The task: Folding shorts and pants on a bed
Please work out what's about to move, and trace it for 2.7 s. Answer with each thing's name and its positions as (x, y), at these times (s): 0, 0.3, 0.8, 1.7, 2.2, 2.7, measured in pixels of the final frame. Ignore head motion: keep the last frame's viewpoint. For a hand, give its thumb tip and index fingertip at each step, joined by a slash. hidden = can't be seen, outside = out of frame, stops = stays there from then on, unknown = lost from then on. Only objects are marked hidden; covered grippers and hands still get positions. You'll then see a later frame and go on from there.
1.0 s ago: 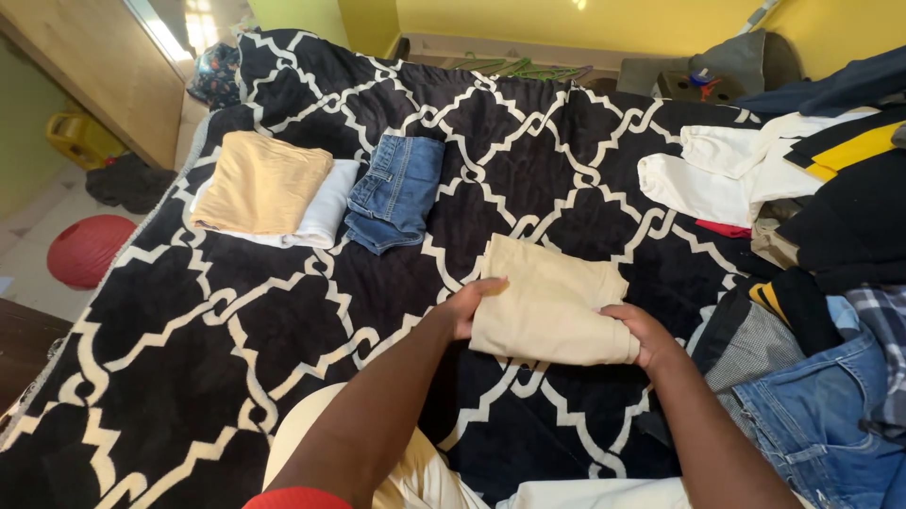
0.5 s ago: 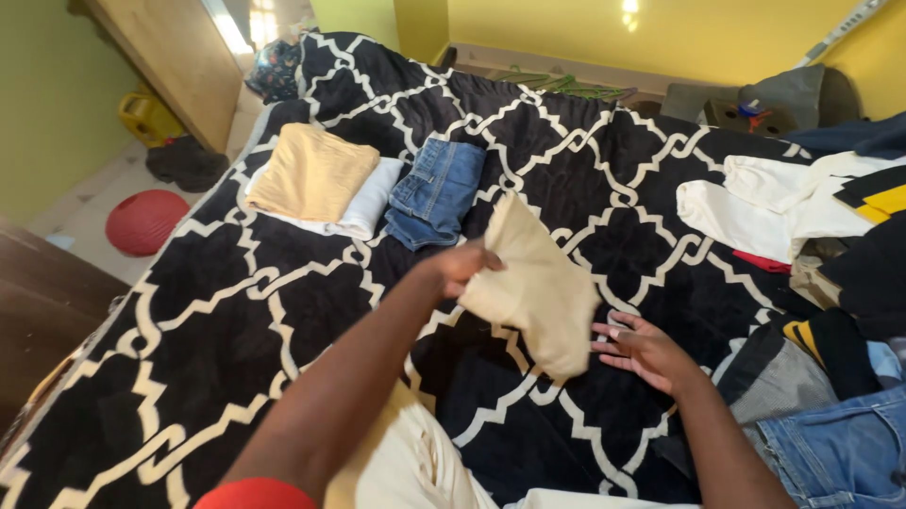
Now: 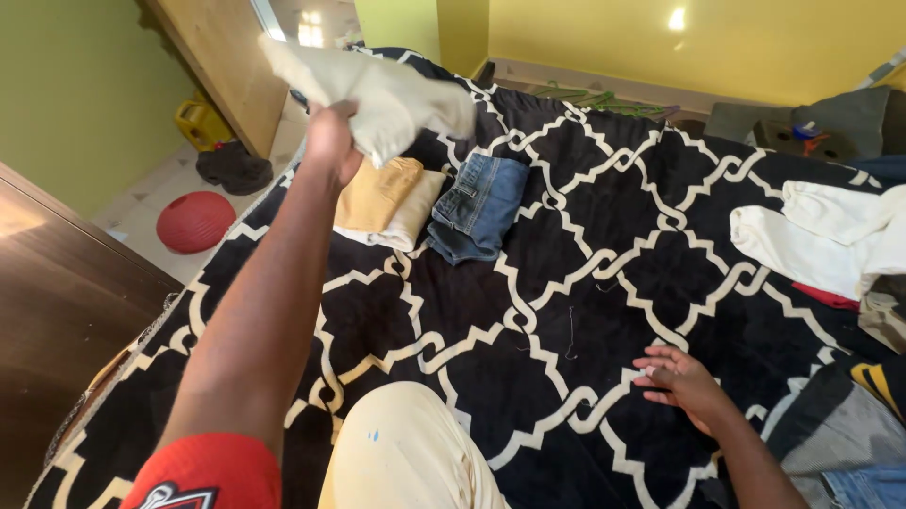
folded cream shorts: (371, 96) (350, 175) (361, 181) (370, 187) stops
left hand: (361, 109)/(352, 81) (348, 206)/(346, 199) (356, 225)/(358, 221) (420, 205)/(374, 178) (593, 266)/(581, 250) (579, 336)/(571, 319)

